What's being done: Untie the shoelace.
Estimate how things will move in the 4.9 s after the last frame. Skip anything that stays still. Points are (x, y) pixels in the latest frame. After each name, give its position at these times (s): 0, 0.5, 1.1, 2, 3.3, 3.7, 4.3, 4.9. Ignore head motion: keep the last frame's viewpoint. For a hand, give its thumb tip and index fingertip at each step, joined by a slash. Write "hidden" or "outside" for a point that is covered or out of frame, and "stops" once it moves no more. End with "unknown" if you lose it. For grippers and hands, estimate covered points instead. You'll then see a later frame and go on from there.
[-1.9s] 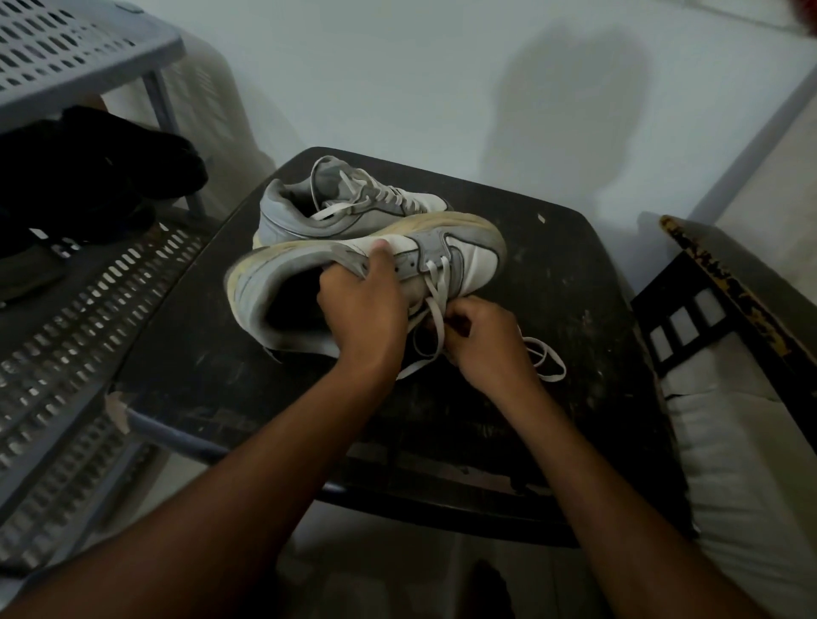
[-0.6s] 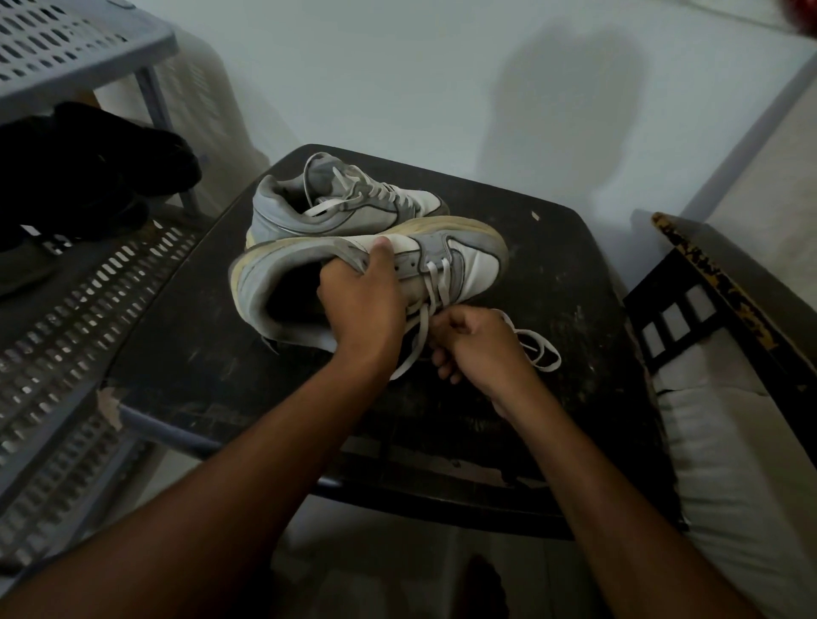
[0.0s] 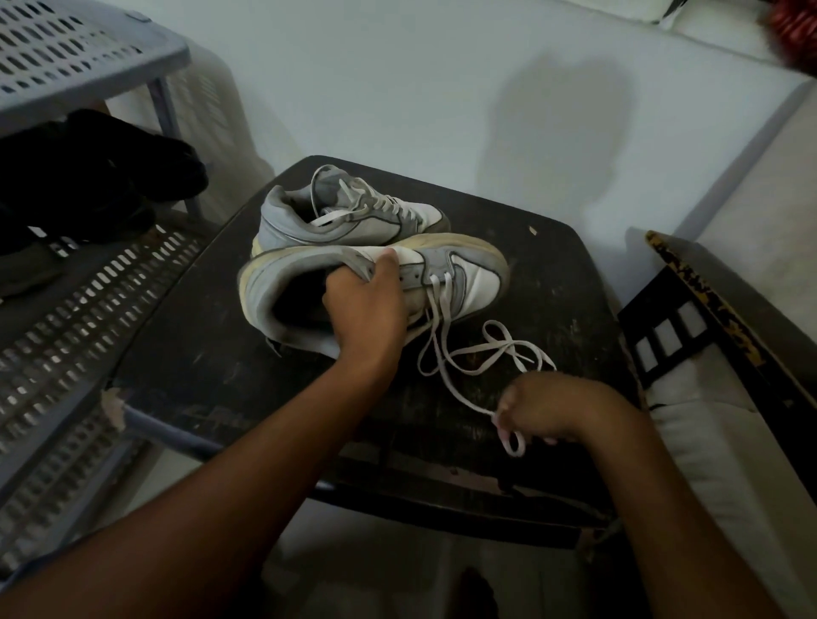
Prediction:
white shoelace: (470, 352) (453, 354) (447, 336) (475, 330) (472, 345) (468, 354) (482, 318) (474, 388)
left hand: (385, 249)/(393, 248) (382, 244)/(389, 245) (407, 246)/(402, 252) (390, 243)/(393, 243) (412, 256)/(419, 272) (413, 254)/(416, 273) (409, 252)/(416, 267) (418, 254)/(416, 261)
right hand: (486, 404)/(501, 424) (440, 331)/(455, 349) (421, 292)/(423, 288) (528, 238)/(484, 285) (513, 228)/(509, 219) (448, 297)/(454, 261) (644, 204)/(641, 212) (455, 292)/(458, 290)

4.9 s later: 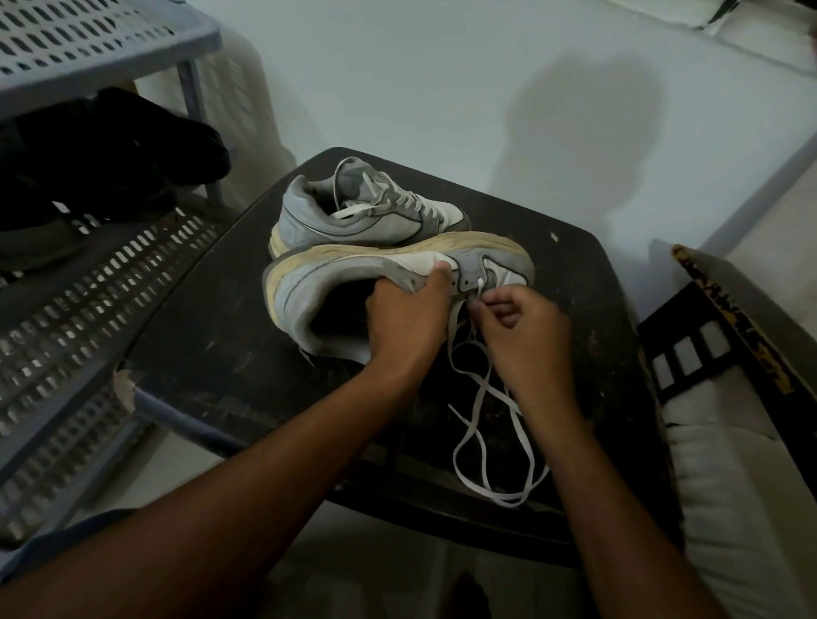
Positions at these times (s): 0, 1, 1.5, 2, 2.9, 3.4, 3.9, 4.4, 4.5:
left hand: (440, 254)/(438, 261) (432, 254)/(438, 270) (433, 255)/(434, 264) (436, 259)/(444, 277) (436, 259)/(441, 277) (443, 259)/(437, 269) (452, 265)/(454, 273) (460, 262)/(456, 265) (468, 261)/(463, 262)
right hand: (474, 295)/(477, 294) (506, 248)/(494, 290) (486, 285)/(499, 275) (480, 260)/(479, 289) (555, 230)/(528, 271) (508, 284)/(521, 261) (571, 264)/(559, 264) (488, 307)/(491, 269) (494, 296)/(492, 267)

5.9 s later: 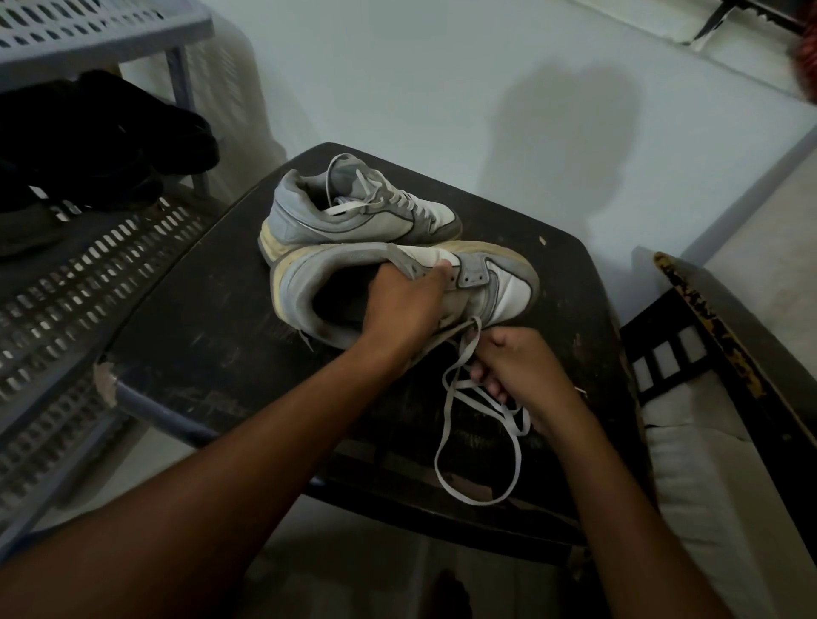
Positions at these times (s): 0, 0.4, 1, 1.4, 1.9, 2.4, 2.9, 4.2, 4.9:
gray and white sneaker: (406, 295) (401, 289) (404, 283) (397, 267) (399, 275) (404, 280) (400, 280) (392, 290) (398, 288)
white shoelace: (479, 400) (478, 398) (476, 392) (513, 372) (515, 377) (495, 394) (526, 398) (525, 392) (527, 390)
left hand: (449, 256)/(453, 254) (441, 247)/(444, 245) (426, 237)/(428, 232) (413, 225)/(414, 217) (422, 228)/(417, 225) (430, 236)/(425, 232) (424, 236)/(423, 235) (482, 250)/(479, 244) (477, 351)/(501, 336)
right hand: (471, 331)/(468, 359) (475, 314)/(475, 338) (471, 312)/(457, 330) (521, 353)/(515, 360) (526, 372)/(530, 394) (485, 315)/(487, 345) (460, 306)/(454, 336) (519, 379)/(545, 384) (553, 359)/(556, 369)

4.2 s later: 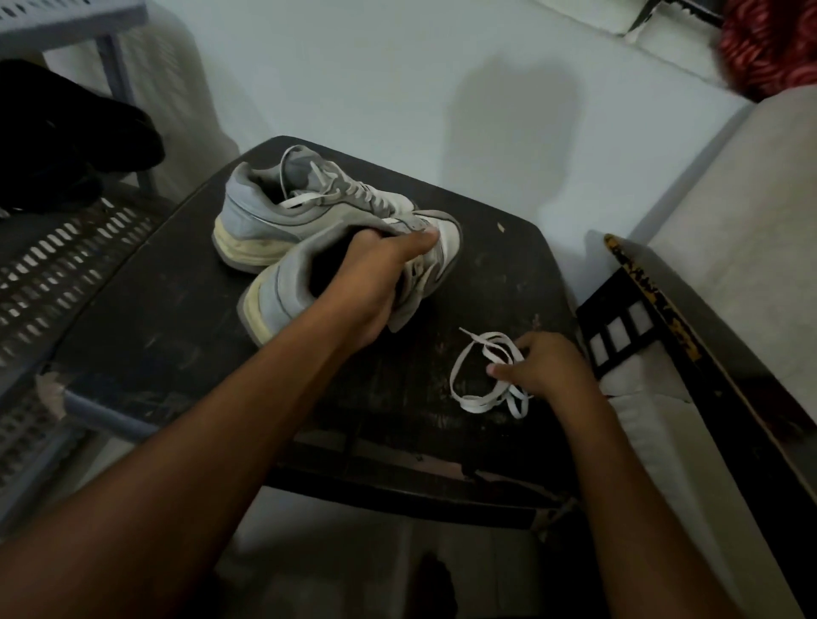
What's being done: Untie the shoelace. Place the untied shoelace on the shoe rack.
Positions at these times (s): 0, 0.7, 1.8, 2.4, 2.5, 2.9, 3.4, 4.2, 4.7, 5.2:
gray and white sneaker: (350, 278) (291, 269) stops
white shoelace: (490, 373) (492, 371) (493, 377) (449, 309) (452, 367) (444, 373) (460, 323) (431, 289) (17, 201) hidden
left hand: (438, 235)/(436, 231) (437, 333)/(459, 318) (473, 295)/(496, 336) (446, 259)/(483, 282) (464, 311)/(482, 338) (465, 335)/(472, 374) (450, 265)/(498, 297) (381, 186)/(471, 278) unknown
right hand: (483, 360)/(508, 364) (514, 339)/(518, 348) (484, 302)/(477, 340) (449, 358)/(453, 391) (456, 356)/(466, 397) (474, 328)/(476, 363) (468, 325)/(466, 353) (447, 322)/(438, 349) unknown

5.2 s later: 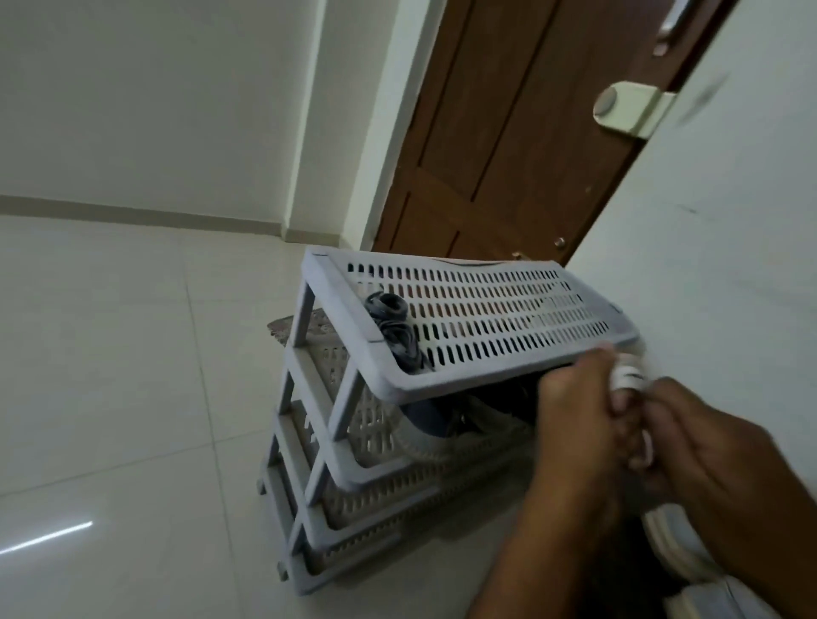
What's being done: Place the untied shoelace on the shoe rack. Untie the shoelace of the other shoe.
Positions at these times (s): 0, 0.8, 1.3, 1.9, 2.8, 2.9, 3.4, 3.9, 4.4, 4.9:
gray and white sneaker: (721, 602) (721, 602) (721, 602) (721, 602) (721, 602) (721, 602) (721, 602) (721, 602) outside outside
white shoelace: (628, 389) (361, 268) (361, 272) (361, 272) (361, 272) (361, 272) hidden hidden hidden hidden
bundle of blue-gray shoelaces: (394, 328) (394, 328) (394, 328) (391, 316) (685, 367) (697, 412) (679, 474) (686, 491) stops
right hand: (598, 383)/(596, 417) (380, 265)/(376, 281) (388, 238)/(398, 257) (392, 330)/(378, 293) (684, 372)/(705, 381) (697, 407)/(715, 417) (692, 473)/(709, 482) outside outside outside

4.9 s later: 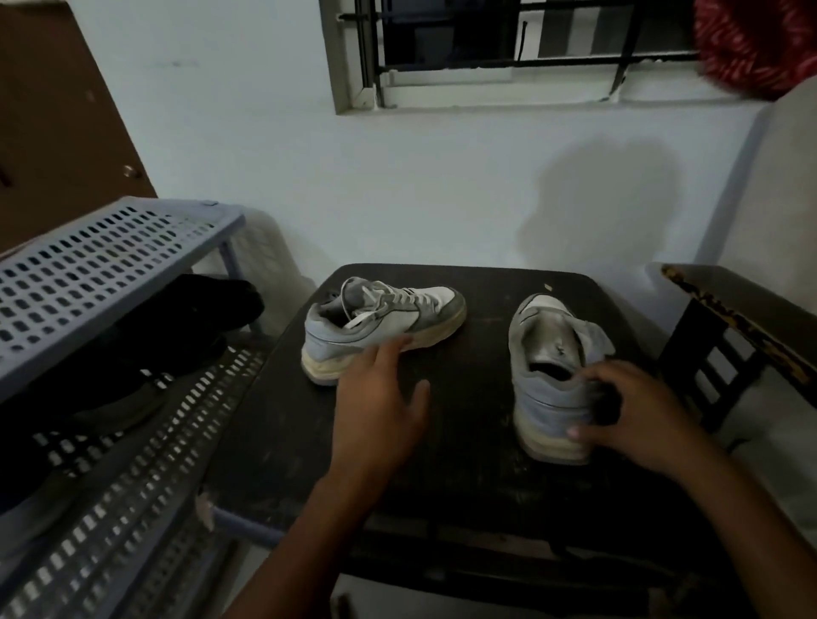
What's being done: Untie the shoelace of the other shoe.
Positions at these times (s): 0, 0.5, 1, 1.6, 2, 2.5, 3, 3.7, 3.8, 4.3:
gray and white sneaker: (382, 325) (398, 353) (443, 441) (454, 456) (461, 455) (460, 466) stops
white shoelace: (393, 300) (393, 300) (393, 300) (392, 381) (453, 398) (443, 410) (456, 416) (459, 401) (462, 398) (446, 421)
left hand: (429, 380)/(414, 331) (364, 375)/(375, 342) (393, 394)/(384, 385) (302, 367)/(313, 361) (407, 353)/(376, 339) (397, 368)/(390, 350) (397, 363)/(390, 347) stops
right hand: (569, 445)/(571, 388) (585, 427)/(592, 374) (592, 403)/(584, 353) (409, 365)/(407, 381) (461, 340)/(447, 348) (407, 389)/(422, 371) (442, 393)/(415, 355) (503, 330)/(486, 336) (543, 328)/(523, 330) (416, 365)/(413, 373)

